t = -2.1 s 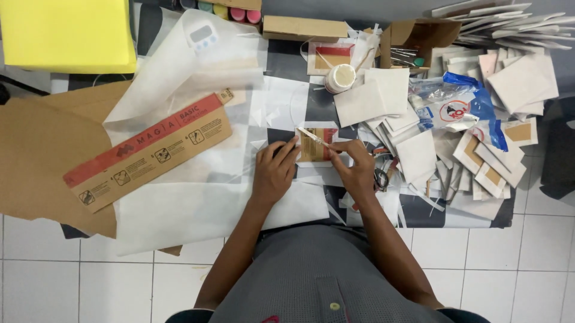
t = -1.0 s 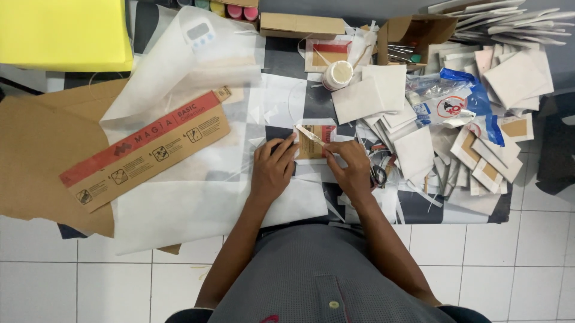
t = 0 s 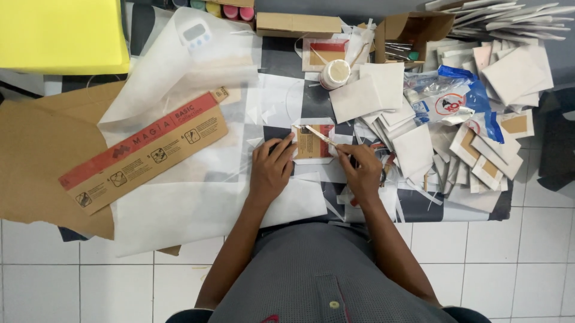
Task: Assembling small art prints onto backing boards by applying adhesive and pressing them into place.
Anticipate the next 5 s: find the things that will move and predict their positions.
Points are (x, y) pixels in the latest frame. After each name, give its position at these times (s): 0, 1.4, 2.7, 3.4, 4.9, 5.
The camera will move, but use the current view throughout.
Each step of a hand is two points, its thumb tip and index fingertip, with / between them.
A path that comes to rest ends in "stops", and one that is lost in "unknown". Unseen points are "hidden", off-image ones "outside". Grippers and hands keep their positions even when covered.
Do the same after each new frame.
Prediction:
right hand: (339, 149)/(338, 149) (332, 144)/(329, 140) (334, 146)/(333, 143) (330, 146)/(328, 143) (340, 150)/(338, 148) (345, 150)/(342, 147)

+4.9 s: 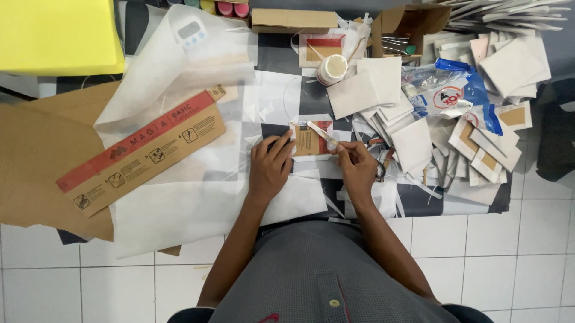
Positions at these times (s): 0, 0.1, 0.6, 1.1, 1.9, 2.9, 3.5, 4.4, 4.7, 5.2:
right hand: (339, 147)/(337, 144) (343, 146)/(341, 144) (344, 139)/(341, 136) (345, 140)/(343, 137) (351, 144)/(349, 140) (340, 148)/(338, 146) (346, 152)/(344, 151) (349, 151)/(350, 150) (340, 148)/(339, 147) (344, 147)/(342, 148)

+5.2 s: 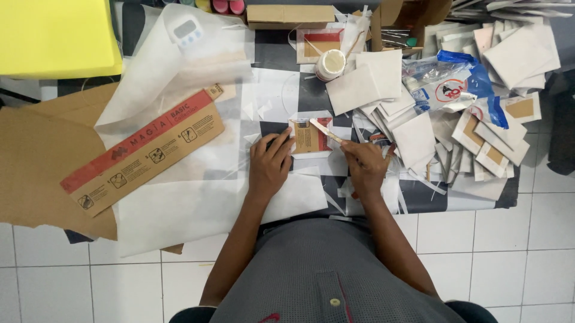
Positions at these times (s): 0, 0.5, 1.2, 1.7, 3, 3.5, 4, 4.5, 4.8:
thin flat glue spreader: (330, 133) (332, 133) (332, 133) (335, 133) (345, 129) (344, 129) (345, 126) (338, 131) (338, 132)
right hand: (343, 144)/(342, 145) (347, 145)/(345, 145) (349, 145)/(346, 145) (349, 144)/(347, 145) (362, 137)/(361, 134) (361, 137)/(360, 134) (362, 135)/(361, 131) (352, 143)/(350, 144) (350, 143)/(348, 147)

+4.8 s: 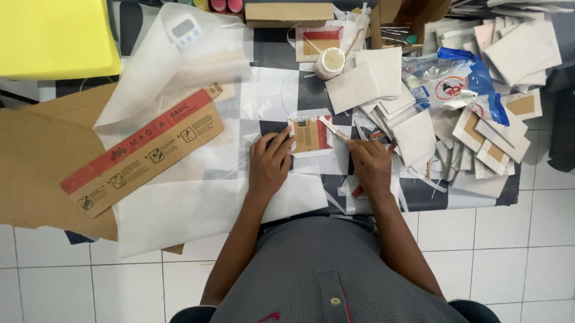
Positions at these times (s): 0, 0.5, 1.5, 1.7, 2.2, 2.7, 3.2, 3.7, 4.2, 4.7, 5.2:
thin flat glue spreader: (338, 131) (342, 132) (336, 60) hidden hidden hidden (352, 64) (355, 119) (346, 132) stops
left hand: (286, 150)/(295, 139) (286, 150)/(295, 139) (306, 112)/(308, 92) (341, 83)/(321, 36) (338, 85)/(331, 55) (336, 81)/(334, 53) (334, 84)/(329, 50) (298, 94)/(300, 80) (293, 154)/(299, 146) stops
right hand: (349, 142)/(348, 146) (355, 144)/(353, 145) (344, 60)/(341, 64) (342, 61)/(338, 68) (341, 66)/(334, 67) (334, 67)/(329, 70) (377, 63)/(373, 61) (370, 132)/(372, 127) (360, 144)/(359, 140) stops

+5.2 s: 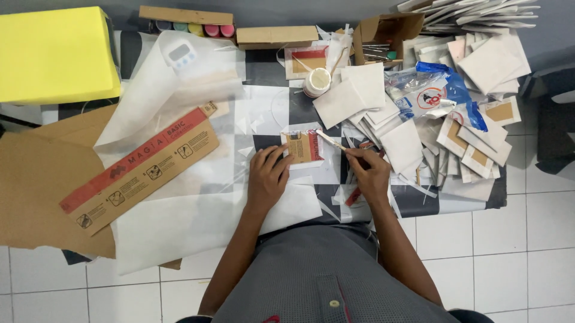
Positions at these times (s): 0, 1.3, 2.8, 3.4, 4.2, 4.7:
thin flat glue spreader: (335, 142) (327, 145) (303, 148) (306, 147) (310, 145) (316, 145)
right hand: (348, 154)/(347, 150) (340, 155)/(339, 150) (317, 159)/(315, 157) (321, 159)/(318, 157) (325, 157)/(322, 155) (330, 156)/(328, 153)

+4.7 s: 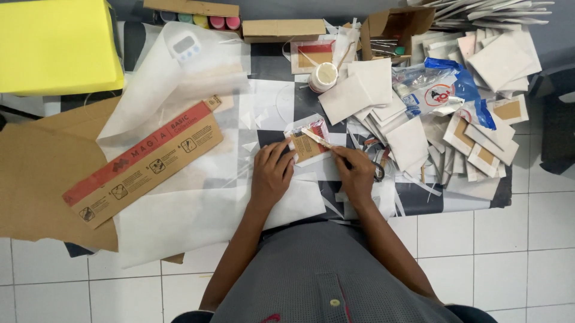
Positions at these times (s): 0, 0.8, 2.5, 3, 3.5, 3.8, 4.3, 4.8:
small brown and red cardboard square with white paper edges: (309, 141) (309, 142) (305, 143) (306, 144) (308, 146) (308, 146) (306, 149) (304, 155)
thin flat glue spreader: (321, 141) (321, 140) (342, 60) stops
left hand: (292, 159)/(295, 153) (293, 160)/(295, 152) (286, 159)/(289, 153) (286, 120)/(288, 115) (295, 124)/(295, 123) (296, 127)/(295, 127) (294, 126)/(293, 127) (284, 125)/(288, 126)
right hand: (335, 152)/(334, 149) (334, 150)/(334, 146) (390, 81)/(381, 83) unknown

